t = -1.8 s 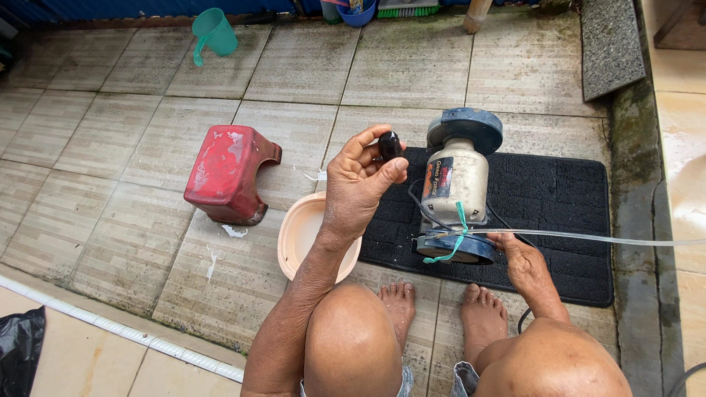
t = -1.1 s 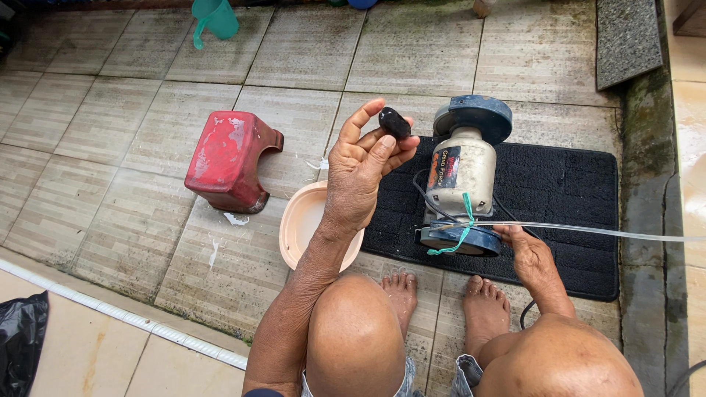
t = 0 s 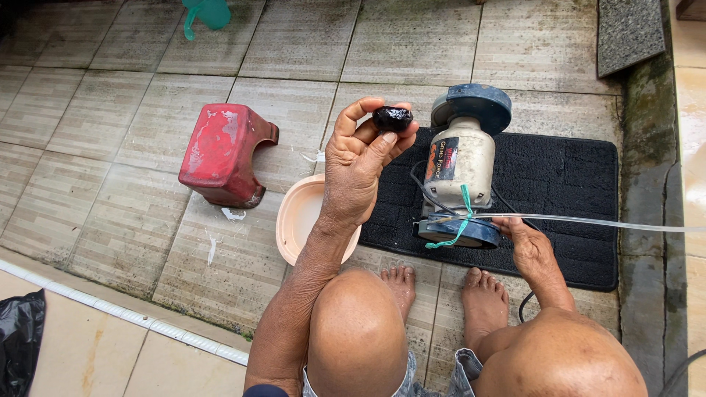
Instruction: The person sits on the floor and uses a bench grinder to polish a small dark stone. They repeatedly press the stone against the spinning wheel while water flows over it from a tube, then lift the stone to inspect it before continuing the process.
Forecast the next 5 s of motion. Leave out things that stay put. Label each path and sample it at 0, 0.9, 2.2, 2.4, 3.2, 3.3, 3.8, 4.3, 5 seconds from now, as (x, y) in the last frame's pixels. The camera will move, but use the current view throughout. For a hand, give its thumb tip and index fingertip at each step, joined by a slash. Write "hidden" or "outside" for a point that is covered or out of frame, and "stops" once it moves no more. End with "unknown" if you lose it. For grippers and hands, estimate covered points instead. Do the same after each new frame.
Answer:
left hand: (394, 133)/(381, 106) (397, 132)/(387, 104) (381, 125)/(399, 112) (380, 123)/(397, 114) (384, 125)/(394, 108) (384, 126)/(395, 112) (377, 126)/(376, 133) (370, 123)/(384, 122) (372, 131)/(383, 118)

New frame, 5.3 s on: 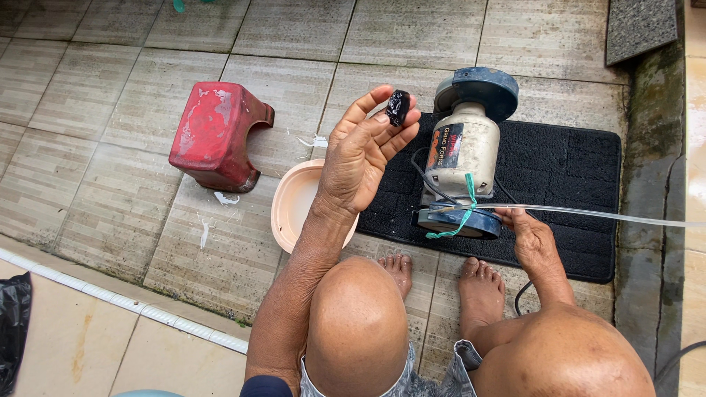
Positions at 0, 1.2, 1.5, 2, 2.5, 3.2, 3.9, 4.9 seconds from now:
small dark stone: (398, 107) (395, 164) (400, 190) (416, 208) (415, 214) (416, 210) stops
left hand: (387, 118)/(390, 93) (392, 166)/(395, 148) (400, 194)/(399, 180) (416, 213)/(415, 200) (415, 219)/(415, 206) (415, 217)/(416, 200) stops

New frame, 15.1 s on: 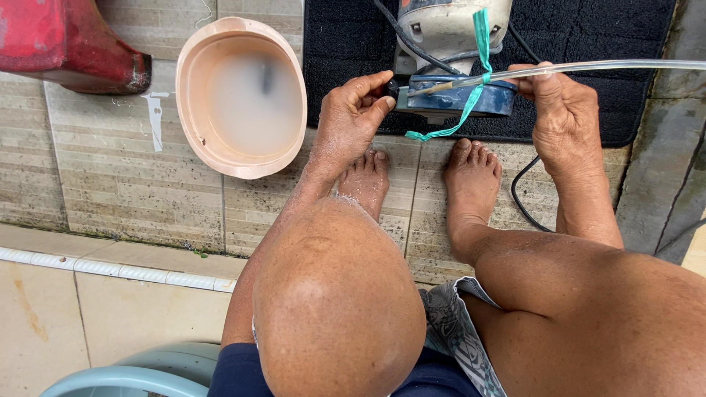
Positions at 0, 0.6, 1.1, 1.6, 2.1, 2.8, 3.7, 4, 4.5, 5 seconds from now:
small dark stone: (390, 89) (320, 84) (282, 109) (244, 134) (187, 138) (131, 83) outside outside outside outside
left hand: (391, 101)/(392, 73) (328, 85)/(316, 55) (262, 126)/(270, 106) (221, 131)/(238, 113) (186, 158)/(166, 111) (139, 122)/(77, 41) unknown
right hand: (542, 68)/(509, 72) (539, 69)/(509, 72) (529, 72)/(508, 74) (536, 73)/(509, 77) (542, 60)/(505, 69) (538, 71)/(500, 73) (548, 59)/(505, 73) (542, 63)/(502, 78) stops

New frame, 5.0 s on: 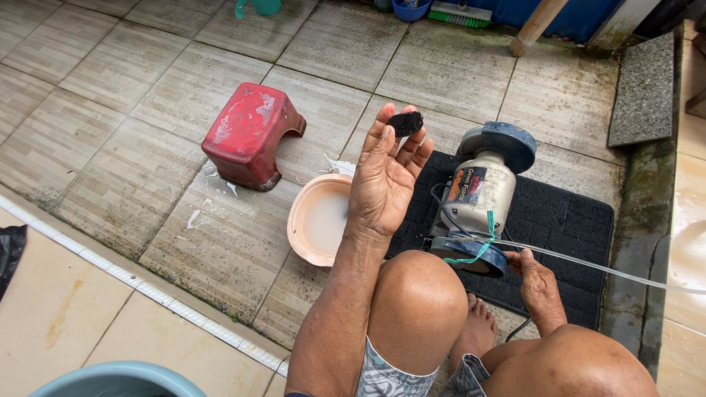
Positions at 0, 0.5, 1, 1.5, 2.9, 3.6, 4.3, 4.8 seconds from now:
small dark stone: (405, 124) (402, 126) (403, 127) (408, 128) (408, 131) (425, 140) stops
left hand: (389, 134)/(391, 111) (389, 137)/(392, 118) (383, 134)/(393, 123) (395, 143)/(396, 123) (402, 147)/(397, 120) (439, 156)/(417, 123) stops

